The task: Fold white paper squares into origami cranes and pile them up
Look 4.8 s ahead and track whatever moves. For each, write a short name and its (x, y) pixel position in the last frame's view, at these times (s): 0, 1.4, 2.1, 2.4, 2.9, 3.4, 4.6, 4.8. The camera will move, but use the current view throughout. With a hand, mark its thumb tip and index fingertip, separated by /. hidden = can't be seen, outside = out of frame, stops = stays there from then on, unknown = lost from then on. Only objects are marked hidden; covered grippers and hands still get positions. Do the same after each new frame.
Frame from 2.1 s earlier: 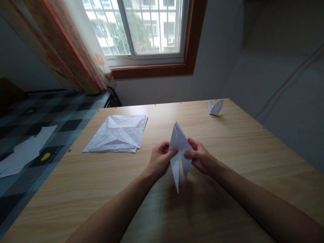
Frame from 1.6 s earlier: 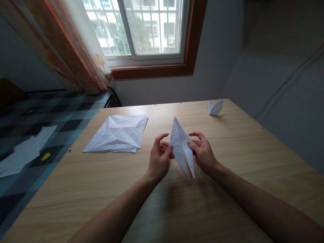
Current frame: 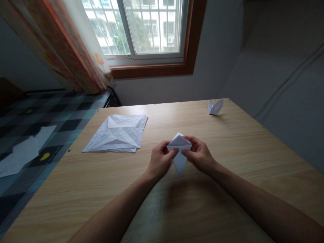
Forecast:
white origami paper: (179, 149) (177, 143) (180, 144) (179, 143) (181, 146) (181, 146) (179, 138) (175, 135)
left hand: (178, 149)/(177, 146) (169, 142)/(171, 146) (176, 150)/(176, 148) (176, 151)/(173, 143) (174, 147)/(171, 148) (173, 146)/(170, 143) (166, 139)/(166, 140) (162, 137)/(161, 139)
right hand: (181, 152)/(181, 140) (187, 148)/(194, 154) (188, 150)/(183, 150) (187, 149)/(183, 145) (184, 147)/(186, 150) (182, 149)/(185, 142) (210, 126)/(193, 132) (217, 126)/(195, 131)

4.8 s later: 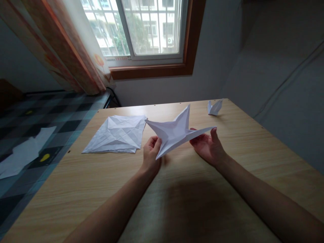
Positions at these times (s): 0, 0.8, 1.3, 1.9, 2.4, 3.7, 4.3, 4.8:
white origami paper: (175, 135) (177, 138) (193, 145) (183, 149) (181, 152) (120, 135) (118, 134) (116, 134)
white origami paper crane: (214, 109) (214, 109) (214, 109) (214, 109) (214, 109) (214, 109) (214, 109) (204, 111)
left hand: (162, 138)/(161, 140) (159, 142)/(158, 144) (153, 136)/(176, 139) (172, 152)/(178, 142) (163, 146)/(159, 132) (111, 127)/(93, 116) (141, 134)/(135, 125) (140, 135)/(135, 126)
right hand: (216, 126)/(194, 131) (190, 150)/(186, 153) (204, 151)/(194, 138) (192, 139)/(191, 137) (194, 141)/(200, 123) (196, 139)/(198, 130) (207, 119)/(223, 113) (203, 111)/(205, 110)

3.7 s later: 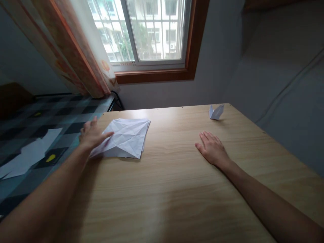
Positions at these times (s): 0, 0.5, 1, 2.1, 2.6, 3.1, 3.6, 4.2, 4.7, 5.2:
white origami paper crane: (216, 113) (216, 113) (206, 116) (188, 140) (186, 142) (184, 140) (185, 142) (188, 147) (186, 147) (184, 149)
left hand: (116, 130)/(100, 119) (144, 137)/(138, 128) (144, 138)/(138, 129) (185, 150)/(179, 151) (191, 157)/(185, 151) (183, 149)/(177, 141) (177, 148)/(184, 150) (184, 153)/(181, 142) (184, 153)/(178, 137) (187, 154)/(184, 143)
right hand: (197, 143)/(200, 134) (208, 123)/(224, 117) (205, 116)/(207, 114) (187, 146)/(191, 142) (186, 154)/(190, 148) (187, 149)/(191, 144) (191, 147)/(189, 144) (188, 148)/(193, 146) (187, 149)/(189, 150) (185, 153)/(187, 154)

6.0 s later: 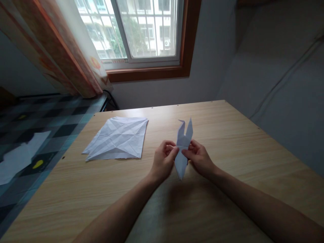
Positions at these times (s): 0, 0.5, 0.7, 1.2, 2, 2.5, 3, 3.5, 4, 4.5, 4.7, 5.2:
white origami paper crane: (182, 150) (181, 161) (180, 160) (179, 149) (179, 150) (173, 144) (178, 147) (179, 149) (179, 148) (182, 152) (181, 150) (180, 150)
left hand: (179, 148)/(175, 147) (171, 142)/(164, 138) (165, 139)/(158, 136) (184, 154)/(178, 153) (177, 148)/(170, 148) (171, 143)/(164, 145) (176, 148)/(172, 139) (177, 148)/(173, 147) (180, 150)/(169, 148) (181, 152)/(172, 145) (182, 152)/(171, 137) (182, 151)/(171, 135)
right hand: (182, 151)/(183, 146) (183, 166)/(174, 161) (182, 163)/(176, 156) (179, 160)/(184, 155) (183, 151)/(186, 143) (177, 156)/(181, 155) (181, 152)/(186, 141) (182, 152)/(183, 147) (183, 150)/(185, 146) (189, 148)/(187, 145) (186, 147)/(188, 143) (186, 153)/(184, 149)

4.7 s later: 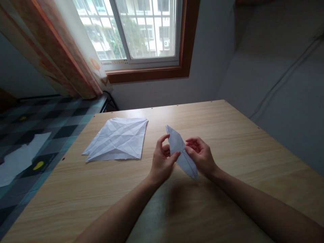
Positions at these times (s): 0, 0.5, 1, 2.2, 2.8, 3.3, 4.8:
white origami paper crane: (181, 151) (180, 150) (181, 152) (180, 159) (181, 156) (184, 155) (181, 146)
left hand: (182, 152)/(170, 137) (182, 152)/(170, 136) (181, 152)/(170, 136) (180, 158)/(179, 152) (181, 154)/(177, 147) (181, 151)/(175, 148) (173, 147)/(172, 143)
right hand: (186, 147)/(187, 143) (186, 153)/(184, 150) (186, 150)/(184, 141) (183, 157)/(186, 156) (185, 154)/(191, 155) (188, 155)/(190, 145) (188, 143)/(190, 141)

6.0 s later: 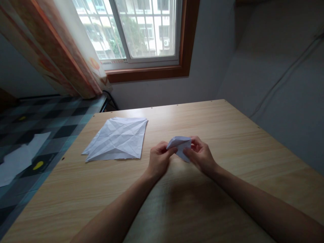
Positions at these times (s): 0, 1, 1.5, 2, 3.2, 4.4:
white origami paper crane: (180, 146) (177, 141) (178, 148) (171, 144) (190, 155) (177, 147)
left hand: (177, 149)/(175, 153) (177, 151)/(170, 134) (174, 144)/(174, 148) (162, 138)/(162, 143) (172, 151)/(179, 139) (162, 138)/(160, 136)
right hand: (184, 150)/(185, 145) (185, 148)/(187, 155) (193, 149)/(194, 156) (182, 153)/(188, 142) (190, 145)/(194, 151) (194, 155)/(184, 145)

